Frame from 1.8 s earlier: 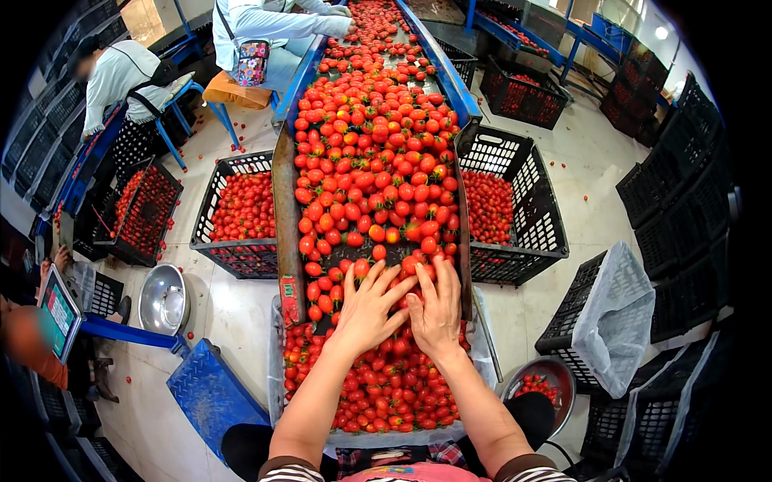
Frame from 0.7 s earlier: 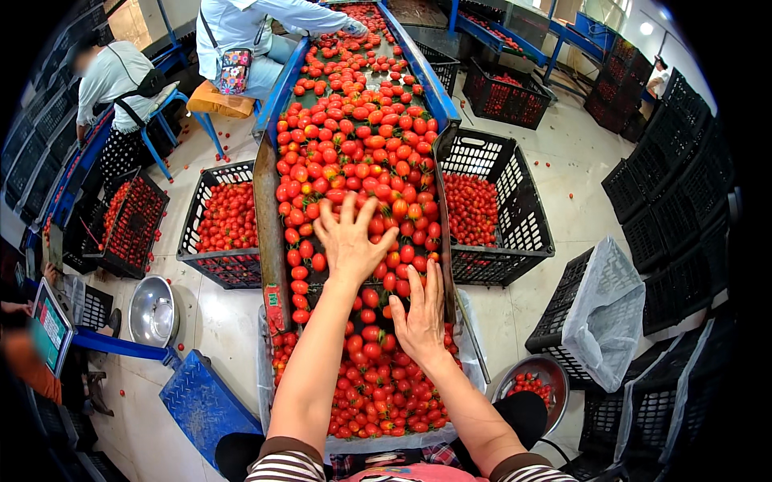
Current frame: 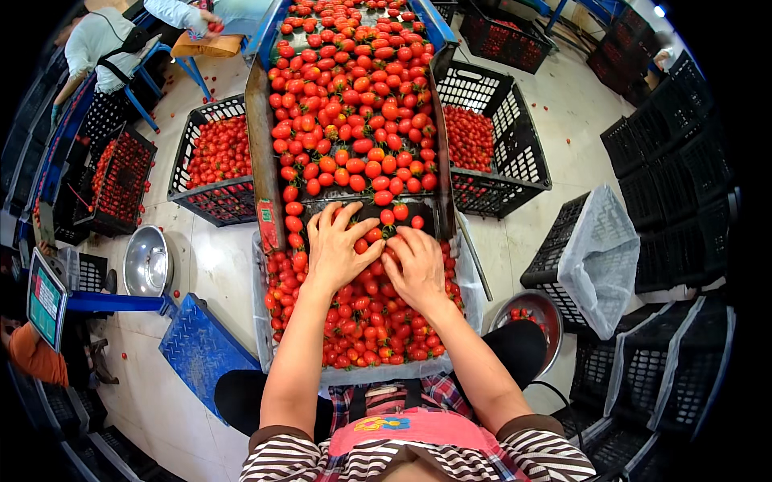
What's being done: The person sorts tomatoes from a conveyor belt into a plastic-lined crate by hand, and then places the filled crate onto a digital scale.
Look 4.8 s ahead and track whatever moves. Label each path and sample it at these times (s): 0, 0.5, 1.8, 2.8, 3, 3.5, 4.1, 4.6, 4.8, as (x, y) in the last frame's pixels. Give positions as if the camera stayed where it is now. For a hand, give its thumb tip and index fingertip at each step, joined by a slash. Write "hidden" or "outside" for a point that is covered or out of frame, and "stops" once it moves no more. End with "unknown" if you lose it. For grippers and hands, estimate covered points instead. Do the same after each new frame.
left hand: (377, 242)/(373, 223) (354, 300)/(348, 296) (353, 290)/(349, 273) (342, 272)/(332, 259) (408, 310)/(404, 297) (370, 287)/(369, 273) (369, 291)/(369, 269) (369, 290)/(365, 265) (380, 283)/(366, 252)
right hand: (385, 255)/(392, 238) (487, 224)/(485, 212) (424, 301)/(428, 291) (406, 315)/(408, 301) (425, 302)/(409, 299) (439, 303)/(425, 297) (432, 321)/(432, 294) (510, 212)/(502, 202) (442, 299)/(440, 281)

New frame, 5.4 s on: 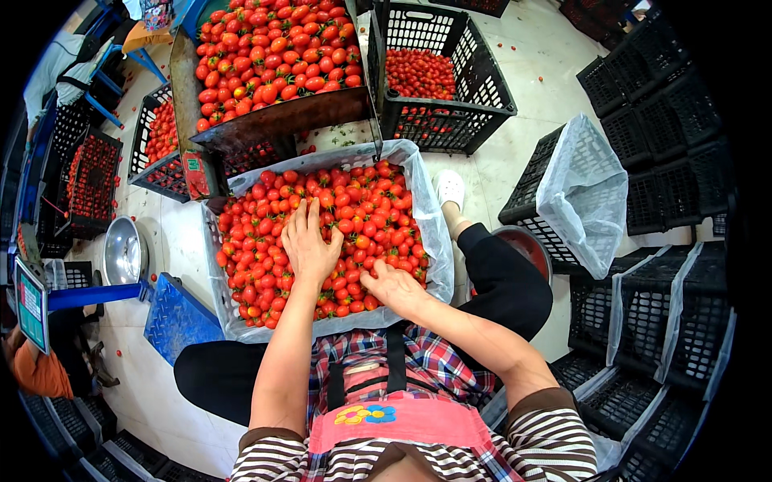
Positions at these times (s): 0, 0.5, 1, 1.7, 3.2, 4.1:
left hand: (332, 228)/(313, 198) (332, 228)/(314, 199) (351, 232)/(330, 197) (411, 268)/(399, 230) (281, 194)/(271, 176) (362, 273)/(344, 245)
right hand: (374, 289)/(367, 274) (447, 142)/(454, 135) (370, 279)/(371, 266) (396, 221)/(396, 213) (308, 216)/(310, 205) (455, 181)/(456, 180)

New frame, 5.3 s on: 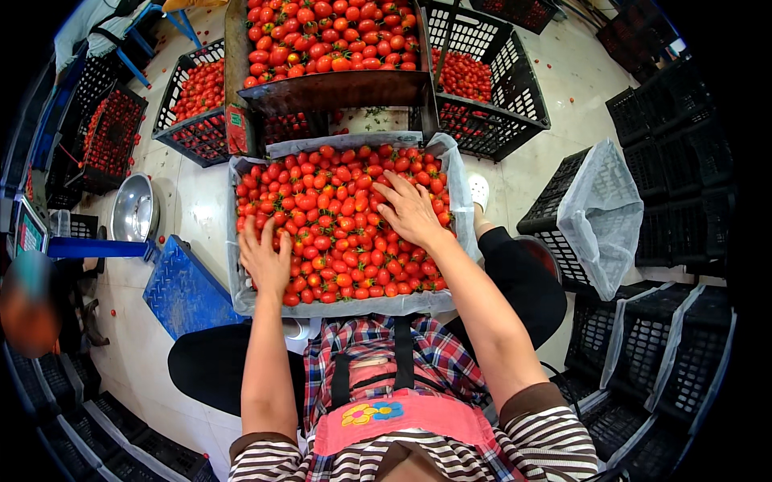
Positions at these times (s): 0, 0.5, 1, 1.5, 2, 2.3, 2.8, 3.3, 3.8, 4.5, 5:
left hand: (282, 237)/(269, 222) (305, 280)/(288, 265) (352, 241)/(355, 222) (360, 253)/(354, 242) (263, 246)/(258, 237) (272, 227)/(263, 231) (248, 274)/(246, 277) (292, 276)/(280, 274) (360, 171)/(336, 152) (414, 281)/(413, 259) (332, 276)/(320, 252)
right hand: (384, 204)/(382, 184) (394, 251)/(394, 231) (400, 237)/(393, 219) (376, 249)/(374, 234) (506, 118)/(497, 113) (438, 215)/(434, 209) (406, 233)/(400, 228) (386, 263)/(377, 257) (495, 144)/(486, 146) (431, 237)/(437, 217) (357, 180)/(354, 173)

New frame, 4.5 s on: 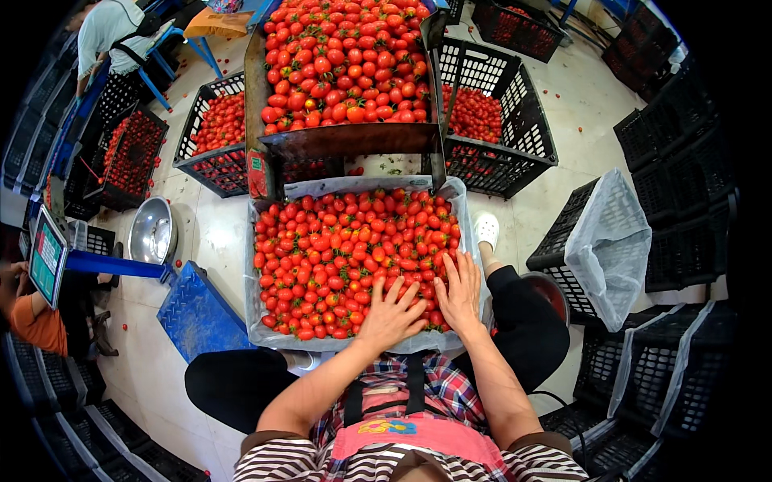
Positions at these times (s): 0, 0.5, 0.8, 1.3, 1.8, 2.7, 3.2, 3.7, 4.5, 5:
plastic-lined crate of tomatoes: (362, 264) (362, 264) (362, 264) (362, 264) (357, 263) (370, 262) (361, 269) (304, 270) (206, 310) (207, 308)
left hand: (422, 319)/(421, 297) (343, 312)/(332, 290) (336, 321)/(327, 305) (331, 318)/(324, 304) (333, 303)/(324, 290) (273, 319)/(258, 304) (284, 322)/(281, 311) (223, 335)/(219, 317) (184, 387)/(177, 378) (175, 392)/(160, 390)
right hand: (438, 276)/(445, 257) (368, 221)/(366, 213) (364, 231)/(367, 214) (481, 196)/(491, 183) (455, 245)/(472, 233) (511, 212)/(517, 207) (482, 267)/(475, 274) (435, 262)/(424, 273) (303, 239)/(306, 252) (262, 230)/(271, 244)

